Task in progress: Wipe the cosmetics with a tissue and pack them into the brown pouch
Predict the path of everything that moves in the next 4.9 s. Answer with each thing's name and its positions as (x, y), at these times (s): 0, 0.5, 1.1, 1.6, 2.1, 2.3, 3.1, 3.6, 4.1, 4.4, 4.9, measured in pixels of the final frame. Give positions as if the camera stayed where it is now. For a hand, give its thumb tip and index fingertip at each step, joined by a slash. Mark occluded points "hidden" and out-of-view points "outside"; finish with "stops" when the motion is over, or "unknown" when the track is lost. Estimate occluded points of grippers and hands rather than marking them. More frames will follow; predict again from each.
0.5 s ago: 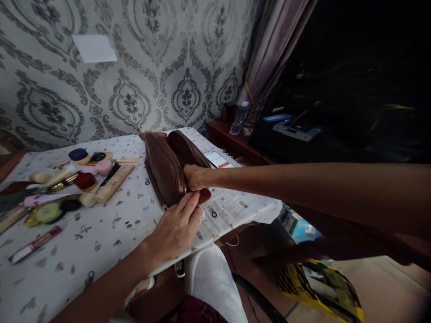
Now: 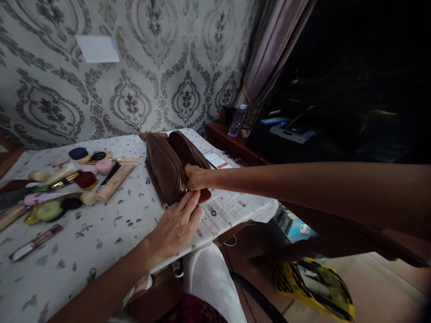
white tissue: (202, 213) (201, 213) (200, 212) (198, 211) (136, 214) (106, 217) (45, 241) (56, 220) (111, 186) (103, 183) hidden
left hand: (192, 215)/(199, 209) (193, 213)/(198, 207) (195, 213)/(198, 209) (191, 213)/(196, 207) (135, 215)/(139, 209) (104, 214)/(107, 209) (49, 237)/(52, 228) (55, 221)/(58, 212) (108, 189)/(110, 184) (101, 186)/(102, 182) (44, 152)/(40, 154)

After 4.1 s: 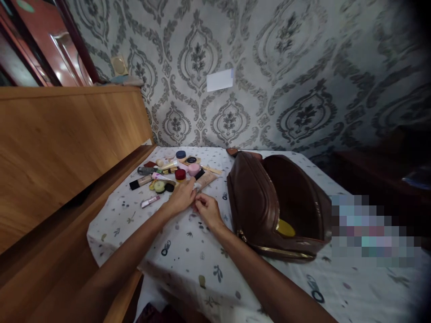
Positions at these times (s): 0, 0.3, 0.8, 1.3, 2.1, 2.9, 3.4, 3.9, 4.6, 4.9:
white tissue: (196, 188) (192, 183) hidden hidden (169, 210) (176, 212) (188, 219) (175, 219) (174, 219) (181, 224)
round pink compact: (169, 155) (169, 155) (169, 155) (170, 153) (181, 216) (186, 217) (193, 217) (188, 217) (195, 211) (196, 211)
left hand: (194, 189)/(196, 186) (190, 185)/(191, 182) (167, 150)/(164, 150) (175, 150)/(169, 149) (172, 214)/(175, 198) (173, 208)/(181, 206) (187, 214)/(197, 214) (170, 218)/(181, 219) (173, 219)/(178, 214) (173, 225)/(186, 221)
right hand: (196, 202)/(193, 202) (196, 201)/(192, 200) (194, 200)/(191, 201) (193, 200)/(190, 202) (185, 215)/(189, 202) (181, 227)/(186, 210) (183, 229)/(189, 211) (182, 230)/(188, 209) (186, 220)/(192, 205) (187, 218)/(194, 204)

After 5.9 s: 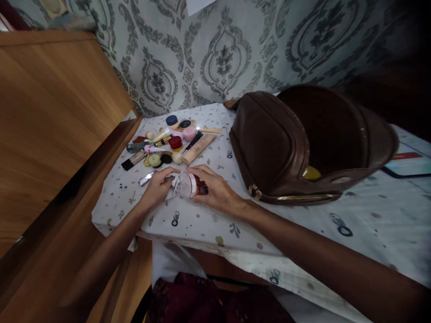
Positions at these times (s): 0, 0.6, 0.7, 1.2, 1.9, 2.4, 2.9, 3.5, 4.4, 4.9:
white tissue: (175, 183) (183, 190) (182, 189) (191, 187) (173, 181) (180, 175) (196, 170) (187, 183) (177, 175) (192, 183)
round pink compact: (191, 185) (199, 172) (198, 172) (199, 174) (187, 183) (190, 183) (200, 173) (195, 168) (194, 177) (201, 180)
left hand: (174, 178)/(181, 175) (181, 183)/(183, 179) (178, 182)/(181, 178) (183, 186)/(196, 184) (176, 175)/(178, 169) (174, 173)/(186, 171) (185, 185)/(202, 183) (183, 190)/(197, 187) (171, 176)/(177, 170) (186, 187)/(201, 182)
right hand: (191, 196)/(183, 167) (191, 187)/(198, 159) (191, 185)/(196, 159) (192, 185)/(193, 164) (191, 201)/(183, 176) (189, 199)/(185, 169) (194, 189)/(193, 167) (196, 183)/(194, 168) (190, 186)/(189, 169) (196, 187)/(191, 176)

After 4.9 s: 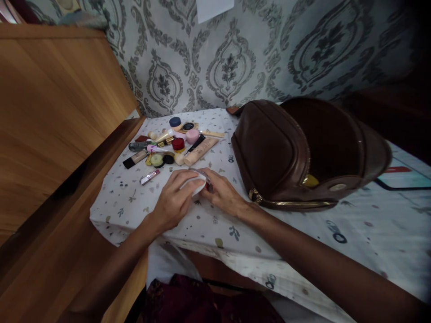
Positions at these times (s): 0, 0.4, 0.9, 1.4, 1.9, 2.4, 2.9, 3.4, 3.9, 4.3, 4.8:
white tissue: (197, 184) (193, 181) (181, 182) (192, 182) (182, 182) (192, 183) (191, 183) (201, 181) (204, 180) (207, 181) (195, 176)
round pink compact: (203, 181) (204, 181) (197, 178) (207, 179) (197, 180) (205, 181) (203, 171) (205, 173) (211, 168) (206, 171) (207, 171)
left hand: (190, 187)/(205, 183) (186, 180)/(199, 175) (179, 179)/(185, 169) (186, 182)/(198, 172) (177, 182)/(187, 170) (185, 184)/(196, 171) (184, 185)/(189, 168) (192, 189)/(206, 172) (200, 194)/(214, 189) (198, 189)/(213, 186) (189, 179)/(199, 166)
right hand: (198, 188)/(193, 177) (196, 186)/(195, 182) (194, 186)/(194, 173) (198, 185)/(195, 173) (197, 182)/(197, 170) (198, 180)/(196, 171) (206, 167)/(206, 165) (202, 168)/(199, 173) (219, 155)/(203, 172) (210, 165)/(206, 170) (213, 161)/(208, 163)

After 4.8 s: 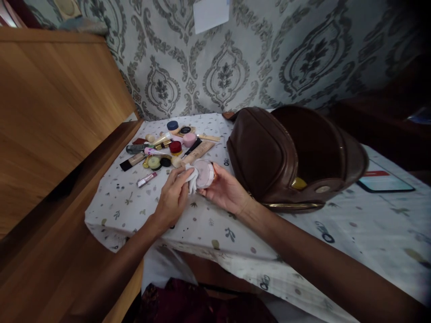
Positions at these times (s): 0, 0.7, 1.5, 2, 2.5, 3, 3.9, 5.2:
white tissue: (192, 179) (191, 183) (181, 184) (187, 175) (193, 176) (189, 188) (193, 186) (181, 181)
round pink compact: (203, 174) (200, 176) (190, 178) (195, 180) (202, 174) (199, 181) (201, 181) (192, 179)
left hand: (186, 181)/(196, 169) (199, 191)/(193, 169) (184, 174)/(184, 165) (187, 179)/(193, 165) (189, 193)/(200, 176) (194, 192)/(196, 171) (194, 198)/(207, 180) (200, 191)/(182, 164)
right hand: (209, 164)/(204, 166) (198, 178)/(204, 165) (199, 173)/(200, 178) (196, 182)/(190, 169) (199, 174)/(200, 170) (202, 167)/(194, 179) (192, 195)/(194, 172) (196, 180)/(191, 171)

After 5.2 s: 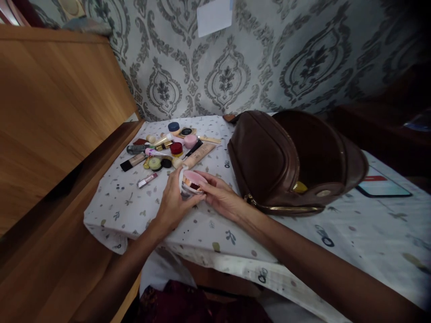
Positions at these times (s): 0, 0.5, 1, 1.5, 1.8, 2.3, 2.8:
white tissue: (182, 182) (194, 175) (187, 183) (201, 177) (194, 190) (180, 195) (204, 185)
round pink compact: (194, 181) (198, 184) (198, 185) (207, 183) (206, 171) (196, 183) (270, 148)
left hand: (202, 193)/(185, 166) (196, 190)/(203, 170) (203, 195)/(198, 165) (196, 192)/(209, 180) (189, 194)/(202, 187) (190, 178)/(182, 169) (216, 161)/(206, 158)
right hand: (198, 182)/(193, 172) (199, 179)/(194, 179) (202, 175)/(194, 178) (207, 166)/(200, 172) (217, 161)/(204, 169) (205, 167)/(193, 181) (290, 145)/(281, 149)

